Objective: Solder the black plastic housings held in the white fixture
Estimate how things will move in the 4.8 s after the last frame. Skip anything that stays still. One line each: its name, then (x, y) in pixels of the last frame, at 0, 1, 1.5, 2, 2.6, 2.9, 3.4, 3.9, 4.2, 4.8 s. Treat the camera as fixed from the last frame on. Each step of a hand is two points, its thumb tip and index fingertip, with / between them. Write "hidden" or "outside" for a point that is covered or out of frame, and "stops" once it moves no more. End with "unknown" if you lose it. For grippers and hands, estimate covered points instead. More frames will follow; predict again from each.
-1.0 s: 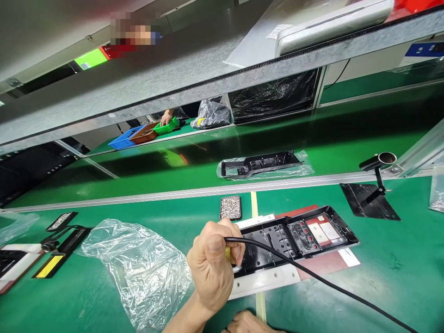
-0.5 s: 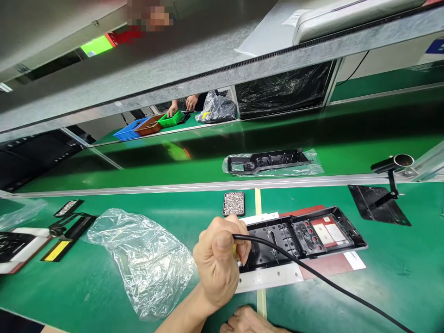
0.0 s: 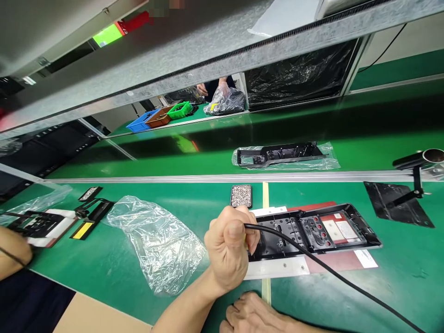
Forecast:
yellow-handled soldering iron: (243, 238) (245, 238) (222, 253) (228, 252) (236, 250) (242, 236) (243, 231) stops
left hand: (234, 220)/(251, 237) (238, 220)/(254, 240) (197, 251)/(230, 263) unknown
right hand: (227, 332)/outside (256, 295)/(269, 299) (283, 249)/(280, 222) (283, 257)/(278, 229) (292, 240)/(287, 216) (297, 231)/(291, 210) (299, 230)/(292, 210) (293, 229)/(287, 210) stops

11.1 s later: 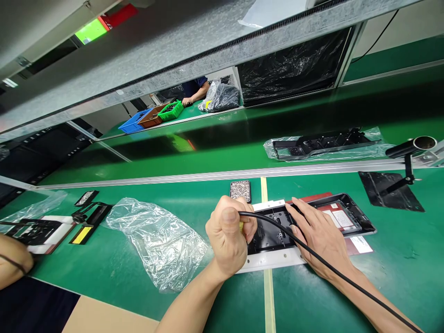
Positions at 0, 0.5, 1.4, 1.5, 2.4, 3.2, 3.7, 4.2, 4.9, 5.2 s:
yellow-handled soldering iron: (241, 226) (241, 226) (242, 226) (242, 226) (243, 225) (244, 225) (244, 225) (244, 225) (247, 223) (253, 224)
right hand: (294, 224)/(287, 206) (295, 225)/(288, 206) (294, 225)/(287, 206) (294, 225)/(287, 206) (293, 224)/(287, 205) (293, 224)/(288, 206) (293, 224)/(287, 205) (293, 224)/(288, 206) (298, 225)/(291, 207) (287, 223)/(279, 215)

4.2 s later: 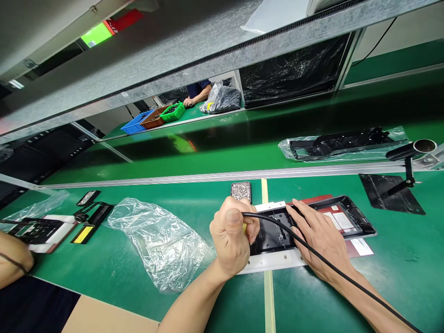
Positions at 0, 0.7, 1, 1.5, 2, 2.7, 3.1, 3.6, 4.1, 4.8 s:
yellow-handled soldering iron: (244, 227) (248, 225) (254, 225) (273, 215) (290, 213) (297, 220) (304, 217) (300, 220) stops
left hand: (232, 206)/(249, 223) (237, 204)/(252, 220) (243, 203)/(259, 218) (269, 193)/(283, 199) (272, 183)/(286, 174) (249, 201)/(252, 199) (260, 203)/(261, 200) (261, 203)/(263, 203) (261, 205)/(264, 210) (260, 205)/(264, 213)
right hand: (294, 226)/(288, 208) (299, 227)/(292, 209) (287, 225)/(280, 217) (277, 199)/(258, 184) (300, 188)/(274, 169) (314, 179)/(314, 214) (329, 170)/(326, 207) (326, 175)/(326, 214) (322, 176)/(322, 215) (321, 177)/(323, 217)

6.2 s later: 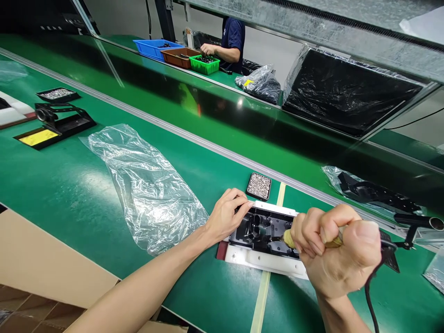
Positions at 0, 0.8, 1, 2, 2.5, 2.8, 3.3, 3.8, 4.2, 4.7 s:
left hand: (251, 202)/(250, 210) (251, 203)/(250, 210) (250, 203)/(251, 210) (250, 203)/(250, 210) (252, 205)/(253, 207) (264, 221)/(260, 210) (262, 220)/(261, 216) (262, 220)/(263, 217) (262, 220)/(266, 217) (262, 221)/(266, 219)

